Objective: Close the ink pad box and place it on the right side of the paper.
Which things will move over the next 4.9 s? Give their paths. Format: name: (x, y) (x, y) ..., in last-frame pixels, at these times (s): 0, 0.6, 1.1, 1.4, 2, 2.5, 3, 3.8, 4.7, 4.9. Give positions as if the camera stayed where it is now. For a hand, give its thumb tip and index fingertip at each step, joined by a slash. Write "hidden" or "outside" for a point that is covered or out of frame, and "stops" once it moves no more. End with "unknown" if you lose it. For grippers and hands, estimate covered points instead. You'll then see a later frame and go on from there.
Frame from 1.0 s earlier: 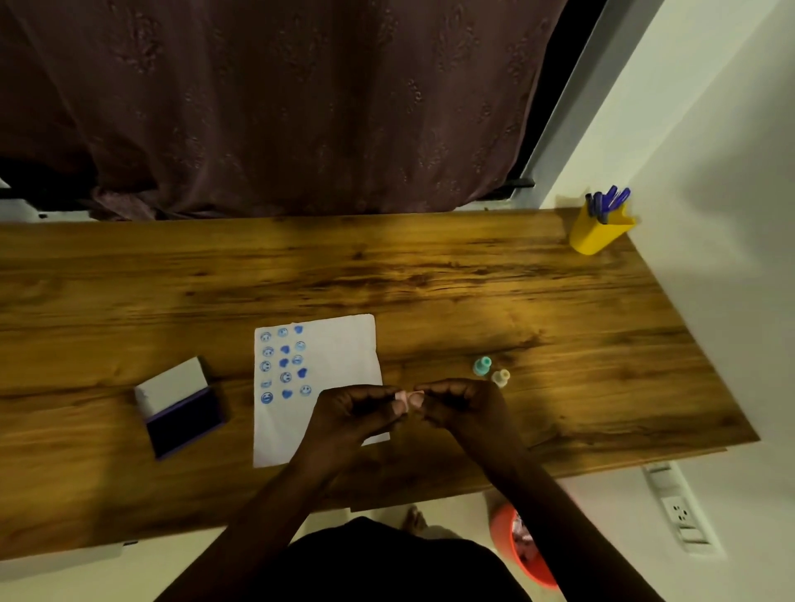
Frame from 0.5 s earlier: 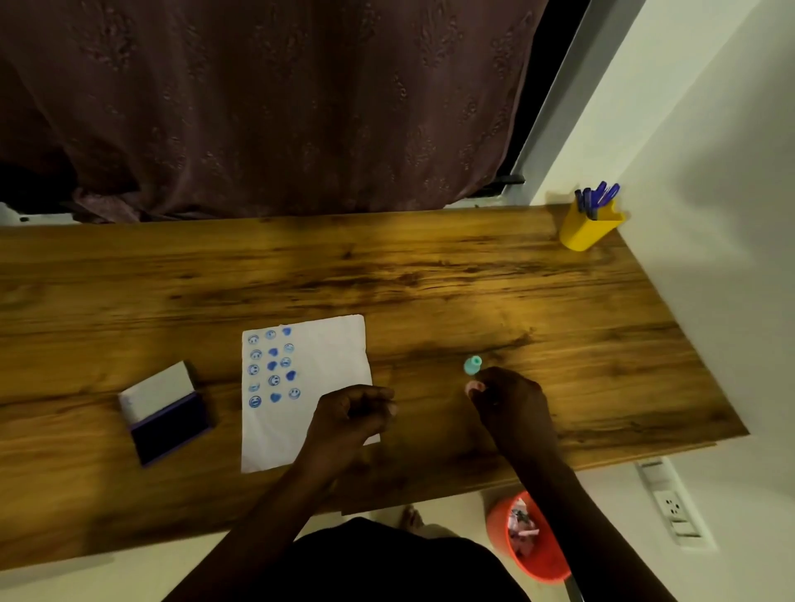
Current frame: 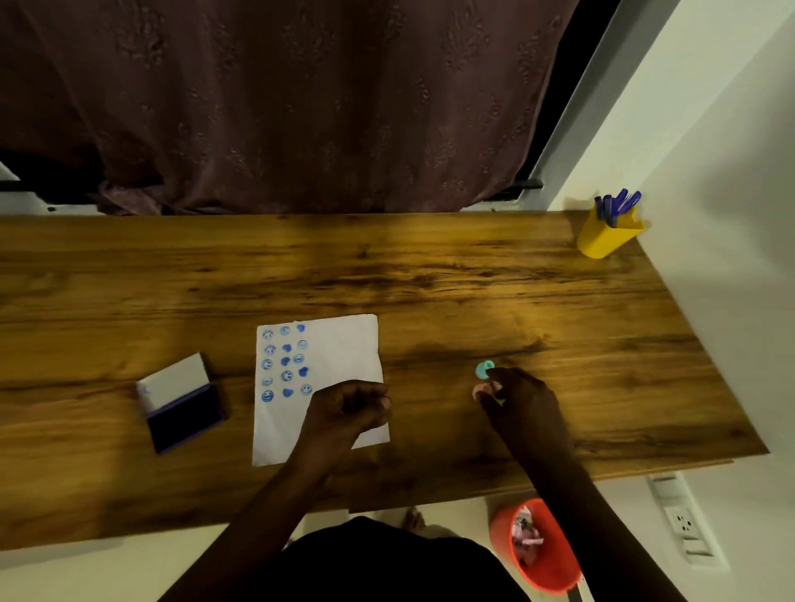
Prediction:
ink pad box with white lid: (180, 402) (180, 402) (180, 402) (180, 402) (178, 402) (179, 402) (180, 417) (189, 421) (204, 407) (249, 372)
left hand: (385, 404)/(388, 389) (267, 390)/(265, 381) (129, 431)/(125, 418) (115, 425)/(114, 411) (138, 426)/(140, 396) (138, 421)/(142, 399) (129, 435)/(138, 409) (147, 440)/(152, 432) (179, 422)/(166, 408) (221, 390)/(210, 371)
right hand: (482, 392)/(484, 373) (352, 356)/(353, 349) (229, 367)/(234, 361) (203, 368)/(208, 369) (200, 374)/(202, 363) (207, 373)/(201, 366) (209, 373)/(211, 382) (215, 408)/(220, 396) (229, 395)/(232, 391) (276, 367)/(283, 355)

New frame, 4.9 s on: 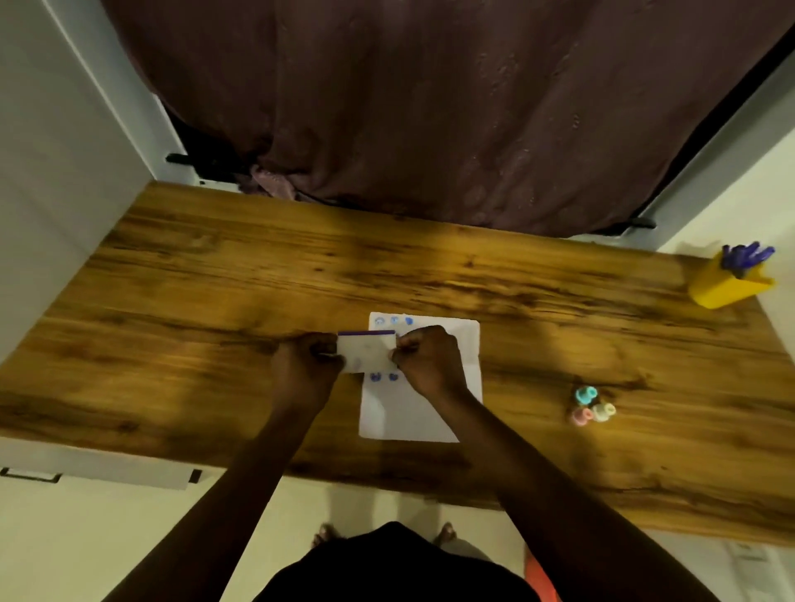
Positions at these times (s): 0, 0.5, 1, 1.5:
ink pad box with white lid: (366, 351) (512, 349) (534, 350) (534, 349)
left hand: (341, 362)/(334, 343) (486, 349)/(482, 333) (506, 351)/(505, 341) (507, 349)/(507, 337)
right hand: (394, 351)/(398, 342) (532, 355)/(540, 351) (557, 357)/(566, 350) (554, 353)/(564, 346)

